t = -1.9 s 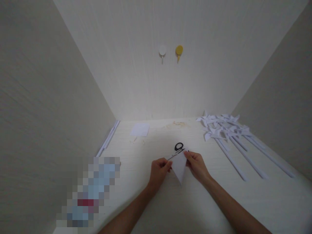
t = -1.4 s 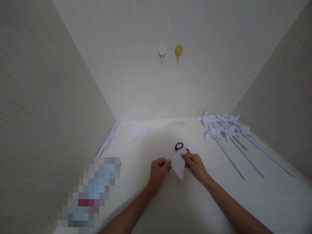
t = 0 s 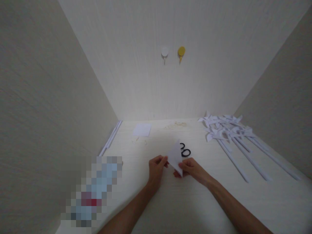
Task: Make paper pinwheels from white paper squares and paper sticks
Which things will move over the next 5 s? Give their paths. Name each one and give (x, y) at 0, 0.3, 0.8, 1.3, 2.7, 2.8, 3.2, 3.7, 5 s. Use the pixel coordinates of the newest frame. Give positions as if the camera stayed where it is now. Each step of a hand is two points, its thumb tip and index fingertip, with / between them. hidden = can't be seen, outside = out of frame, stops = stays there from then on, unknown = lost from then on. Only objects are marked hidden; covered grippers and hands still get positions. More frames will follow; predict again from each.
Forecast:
white paper square with diagonal fold: (175, 158) (175, 157) (174, 156) (173, 155) (169, 164) (171, 166) (172, 167) (172, 165) (173, 168)
left hand: (167, 156)/(168, 165) (167, 156)/(168, 164) (165, 155)/(166, 163) (165, 155)/(166, 163) (153, 163)/(153, 155) (147, 167)/(148, 160) (174, 191)/(175, 172) (176, 187)/(177, 172) (172, 193)/(172, 175)
right hand: (178, 163)/(175, 173) (177, 164)/(176, 174) (176, 167)/(176, 175) (176, 168)/(177, 174) (189, 168)/(180, 161) (192, 170)/(181, 162) (188, 182)/(178, 168) (182, 183)/(175, 171) (173, 187)/(168, 173)

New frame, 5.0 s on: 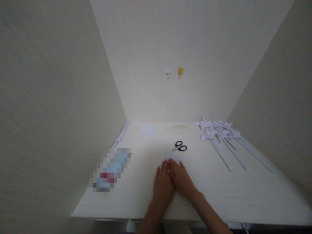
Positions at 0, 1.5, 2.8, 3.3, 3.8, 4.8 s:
left hand: (170, 175)/(171, 162) (184, 172)/(182, 161) (182, 171)/(178, 160) (161, 175)/(159, 164) (170, 176)/(167, 164) (170, 175)/(167, 163)
right hand: (170, 170)/(168, 161) (188, 170)/(181, 159) (185, 168)/(180, 159) (185, 167)/(181, 159) (183, 169)/(179, 160) (179, 171)/(179, 160)

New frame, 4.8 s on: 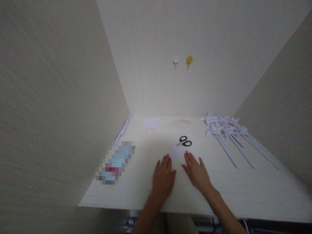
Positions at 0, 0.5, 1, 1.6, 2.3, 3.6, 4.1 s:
white paper square with diagonal fold: (176, 153) (177, 152) (177, 152) (177, 152) (177, 150) (179, 139) (173, 137)
right hand: (183, 165)/(183, 155) (184, 165)/(184, 154) (184, 164)/(186, 152) (182, 155)/(184, 150) (183, 155)/(185, 153) (182, 146)/(186, 143) (176, 145)/(178, 142)

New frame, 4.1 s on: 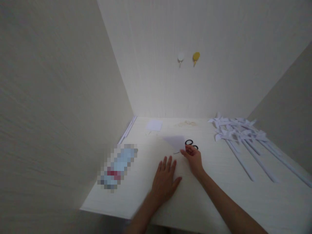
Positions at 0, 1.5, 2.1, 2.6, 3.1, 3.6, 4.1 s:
white paper square with diagonal fold: (177, 142) (176, 150) (175, 150) (176, 146) (177, 143) (175, 146) (174, 145)
left hand: (180, 177)/(177, 161) (175, 147)/(175, 154) (154, 135)/(158, 139) (171, 143)/(166, 154) (174, 143)/(171, 155) (171, 143)/(165, 153) (157, 136)/(162, 144)
right hand: (181, 150)/(183, 147) (177, 149)/(177, 154) (178, 149)/(180, 155) (187, 142)/(182, 149) (179, 146)/(180, 157) (183, 144)/(182, 147) (180, 147)/(181, 151)

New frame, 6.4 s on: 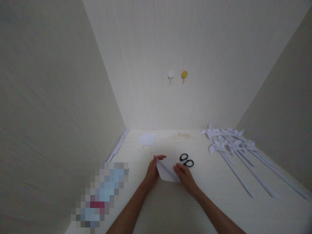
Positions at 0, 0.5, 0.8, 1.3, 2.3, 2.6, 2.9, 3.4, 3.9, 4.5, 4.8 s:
white paper square with diagonal fold: (167, 171) (172, 169) (171, 171) (171, 170) (165, 172) (165, 172) (167, 173) (166, 178) (167, 179) (169, 178) (168, 177)
left hand: (156, 155)/(164, 157) (164, 159)/(164, 166) (163, 159)/(164, 166) (163, 158)/(164, 164) (161, 159)/(160, 165) (161, 158)/(161, 165) (163, 160)/(160, 168) (166, 163)/(163, 172) (169, 167)/(165, 176) (170, 168)/(171, 172) (168, 167)/(169, 171)
right hand: (173, 166)/(177, 173) (180, 160)/(180, 168) (180, 160)/(180, 168) (179, 161)/(179, 165) (181, 175)/(165, 175) (183, 177)/(167, 173) (180, 174)/(169, 176) (171, 182)/(169, 181) (172, 174)/(173, 175) (173, 171)/(174, 173) (174, 170)/(175, 172)

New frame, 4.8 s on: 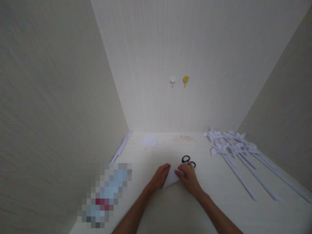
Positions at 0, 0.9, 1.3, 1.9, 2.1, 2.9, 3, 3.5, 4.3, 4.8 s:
white paper square with diagonal fold: (171, 177) (173, 178) (173, 178) (173, 178) (173, 178) (172, 179) (172, 179) (172, 179) (176, 198) (175, 192)
left hand: (171, 167)/(172, 172) (173, 169)/(169, 174) (173, 169)/(169, 175) (173, 169)/(168, 175) (173, 169)/(169, 175) (173, 170)/(168, 175) (173, 170)/(168, 175) (173, 169)/(168, 175) (178, 188)/(172, 192) (166, 182)/(171, 175)
right hand: (176, 170)/(177, 172) (177, 170)/(178, 172) (178, 170)/(178, 173) (178, 170)/(178, 173) (178, 169)/(179, 173) (177, 171)/(178, 175) (177, 172)/(178, 175) (177, 172)/(178, 175) (175, 182)/(178, 186) (175, 176)/(174, 178)

